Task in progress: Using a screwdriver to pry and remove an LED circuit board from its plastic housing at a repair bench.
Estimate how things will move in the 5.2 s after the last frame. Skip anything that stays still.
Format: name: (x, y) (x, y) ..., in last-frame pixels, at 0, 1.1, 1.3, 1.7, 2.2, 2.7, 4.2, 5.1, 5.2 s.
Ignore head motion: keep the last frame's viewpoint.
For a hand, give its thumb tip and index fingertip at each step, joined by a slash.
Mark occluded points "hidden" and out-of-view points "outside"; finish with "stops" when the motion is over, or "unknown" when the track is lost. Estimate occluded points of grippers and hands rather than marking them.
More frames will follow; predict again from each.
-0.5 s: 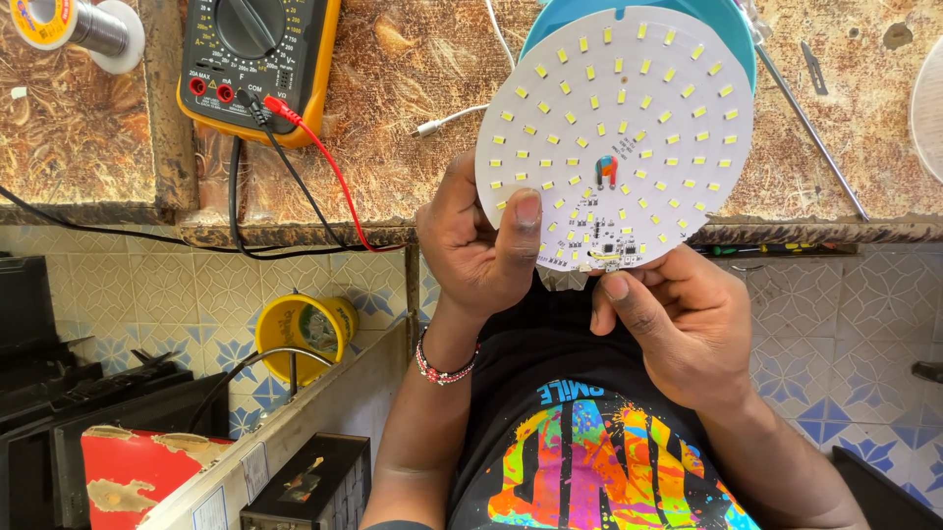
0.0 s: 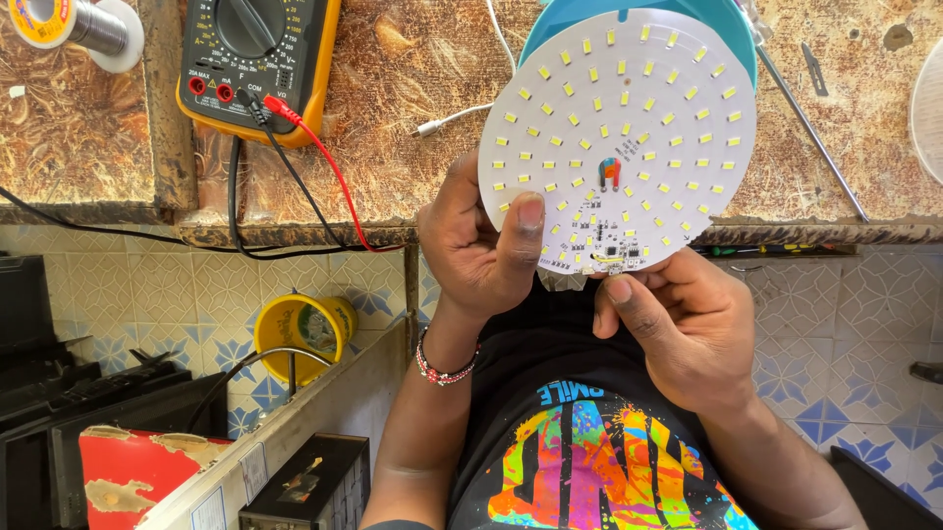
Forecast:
round white LED circuit board: (617, 143) (616, 138) (615, 139) (616, 140) (615, 138) (637, 169) stops
left hand: (532, 203)/(520, 165) (533, 212)/(518, 170) (533, 215)/(517, 165) (530, 215)/(517, 169) (525, 209)/(510, 184) (522, 220)/(504, 183) (514, 220)/(498, 191) stops
right hand: (618, 285)/(606, 288) (620, 287)/(608, 279) (619, 281)/(604, 275) (615, 282)/(604, 280) (614, 276)/(607, 292) (615, 298)/(612, 297) (609, 320)/(605, 311) stops

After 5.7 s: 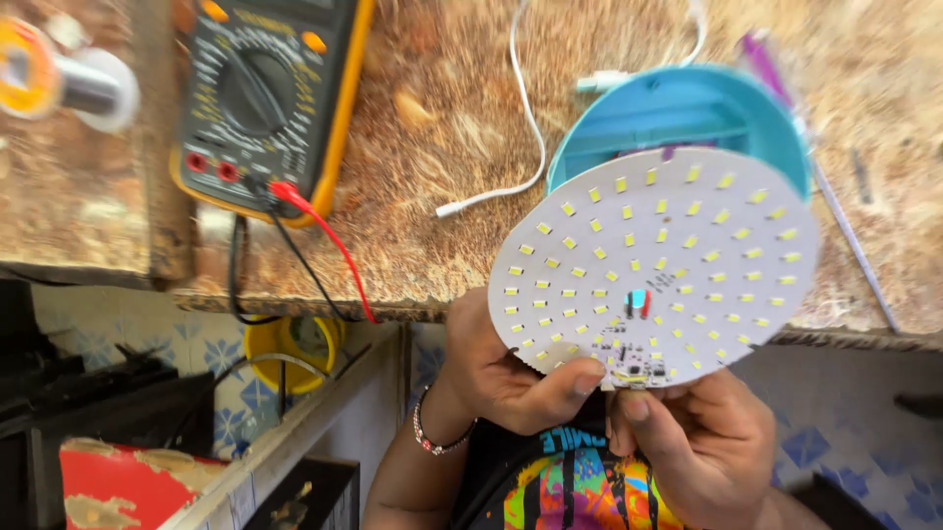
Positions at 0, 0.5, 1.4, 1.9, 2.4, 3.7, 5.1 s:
round white LED circuit board: (653, 268) (639, 268) (623, 263) (631, 215) (637, 230) (632, 222) (640, 221)
left hand: (592, 370)/(606, 333) (610, 355)/(571, 356) (598, 357)/(568, 368) (587, 313)/(577, 306) (576, 339)/(589, 291) (569, 336)/(559, 296) (582, 342)/(608, 260)
right hand: (635, 401)/(632, 406) (650, 395)/(625, 374) (732, 329)/(719, 299) (732, 319)/(728, 296) (821, 322)/(791, 312) (773, 329)/(762, 332) (837, 308)/(805, 314)

